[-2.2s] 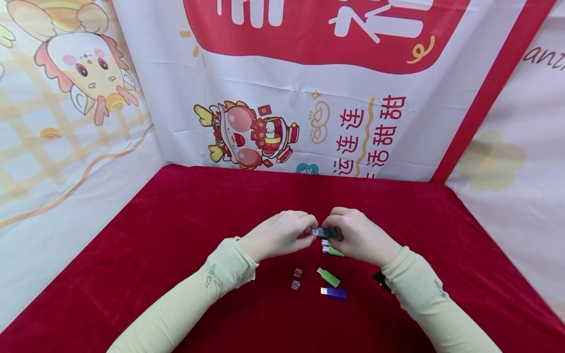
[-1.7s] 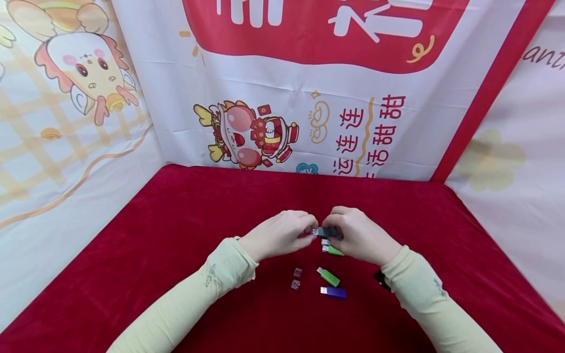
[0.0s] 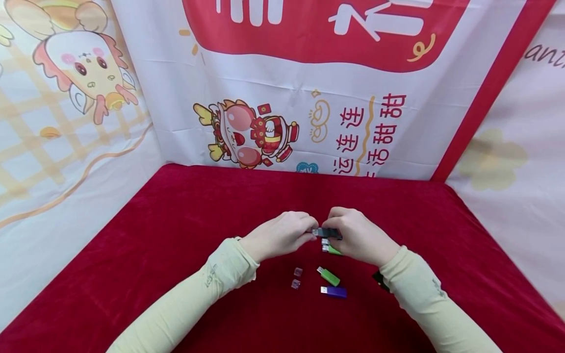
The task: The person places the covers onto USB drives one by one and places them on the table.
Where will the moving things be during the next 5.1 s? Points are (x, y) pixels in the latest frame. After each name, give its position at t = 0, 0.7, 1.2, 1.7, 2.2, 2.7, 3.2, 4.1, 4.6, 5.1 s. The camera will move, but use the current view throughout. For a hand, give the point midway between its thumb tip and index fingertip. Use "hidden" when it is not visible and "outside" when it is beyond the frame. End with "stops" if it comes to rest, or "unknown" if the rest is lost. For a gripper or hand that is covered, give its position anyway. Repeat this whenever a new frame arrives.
gray USB drive: (328, 232) (327, 235) (332, 239) (334, 249) (334, 255) stops
green USB drive: (328, 277) (328, 277) (328, 277) (328, 277) (328, 277) (328, 277) (328, 277) (326, 273) (328, 273) (331, 259)
clear USB cap: (315, 231) (316, 234) (323, 238) (325, 249) (325, 255) stops
left hand: (312, 235) (311, 238) (305, 240) (303, 241) (303, 244) (303, 245) (301, 244) (301, 244) (299, 247) (292, 258)
right hand: (320, 237) (319, 240) (328, 245) (331, 252) (331, 258) (332, 256) (327, 259) (326, 274) (328, 276) (327, 263)

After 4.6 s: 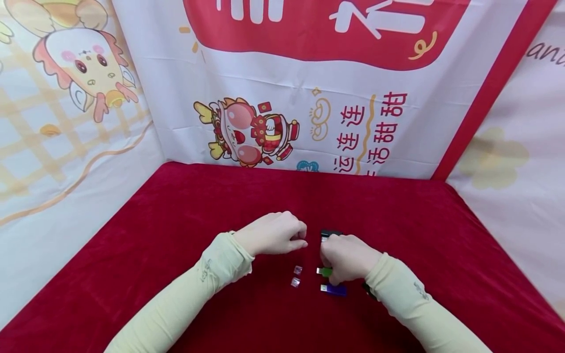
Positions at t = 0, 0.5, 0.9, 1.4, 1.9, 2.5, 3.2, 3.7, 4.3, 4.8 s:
green USB drive: (328, 272) (331, 258) (334, 247) (335, 246) (334, 247) (329, 235) (325, 235) (325, 234) stops
clear USB cap: (298, 270) (298, 270) (298, 270) hidden hidden (307, 234) (308, 234) stops
left hand: (299, 245) (292, 256) (294, 265) (293, 269) (294, 268) (303, 239) stops
right hand: (328, 274) (327, 262) (328, 253) (330, 252) (327, 252) (325, 238) (319, 240) stops

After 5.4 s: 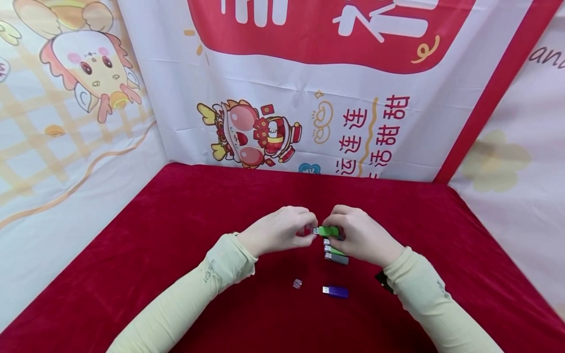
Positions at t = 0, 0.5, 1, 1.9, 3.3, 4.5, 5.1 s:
green USB drive: (327, 231) (327, 232) (327, 231) (327, 230) (333, 240) (334, 264) (334, 267)
clear USB cap: (314, 230) (315, 231) (315, 230) (315, 229) (322, 240) (326, 264) (327, 264)
right hand: (321, 236) (319, 238) (319, 237) (318, 235) (326, 246) (331, 266) (333, 263)

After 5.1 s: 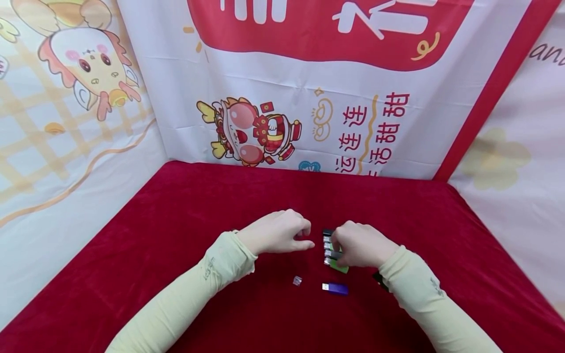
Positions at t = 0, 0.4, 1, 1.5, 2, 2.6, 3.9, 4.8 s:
purple USB drive: (335, 288) (335, 288) (335, 288) (333, 288) (332, 282) (333, 274) (336, 261) (340, 246)
clear USB cap: (298, 280) (298, 280) (298, 280) (298, 280) (298, 280) (298, 280) hidden (314, 242)
left hand: (304, 243) (301, 241) (302, 239) (302, 242) (298, 249) (292, 264) (293, 281) (310, 247)
right hand: (333, 260) (327, 260) (335, 286) (333, 290) (332, 284) (331, 276) (334, 266) (338, 253)

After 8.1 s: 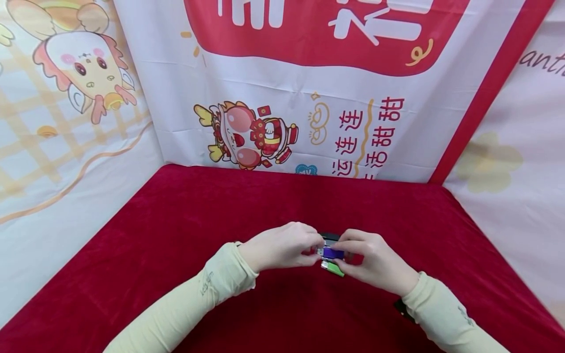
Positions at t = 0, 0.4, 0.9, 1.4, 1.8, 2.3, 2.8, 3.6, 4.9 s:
purple USB drive: (331, 253) (332, 249) (332, 247) (332, 246) (332, 248) (331, 248) (330, 251) (331, 257) (331, 276)
clear USB cap: (320, 252) (321, 248) (322, 246) (321, 244) (321, 246) (321, 246) (319, 249) (321, 255) (322, 276)
left hand: (315, 255) (315, 252) (317, 250) (317, 249) (316, 250) (316, 250) (314, 253) (304, 249) (304, 253)
right hand: (329, 258) (329, 254) (330, 253) (330, 251) (328, 254) (328, 253) (327, 256) (329, 262) (329, 279)

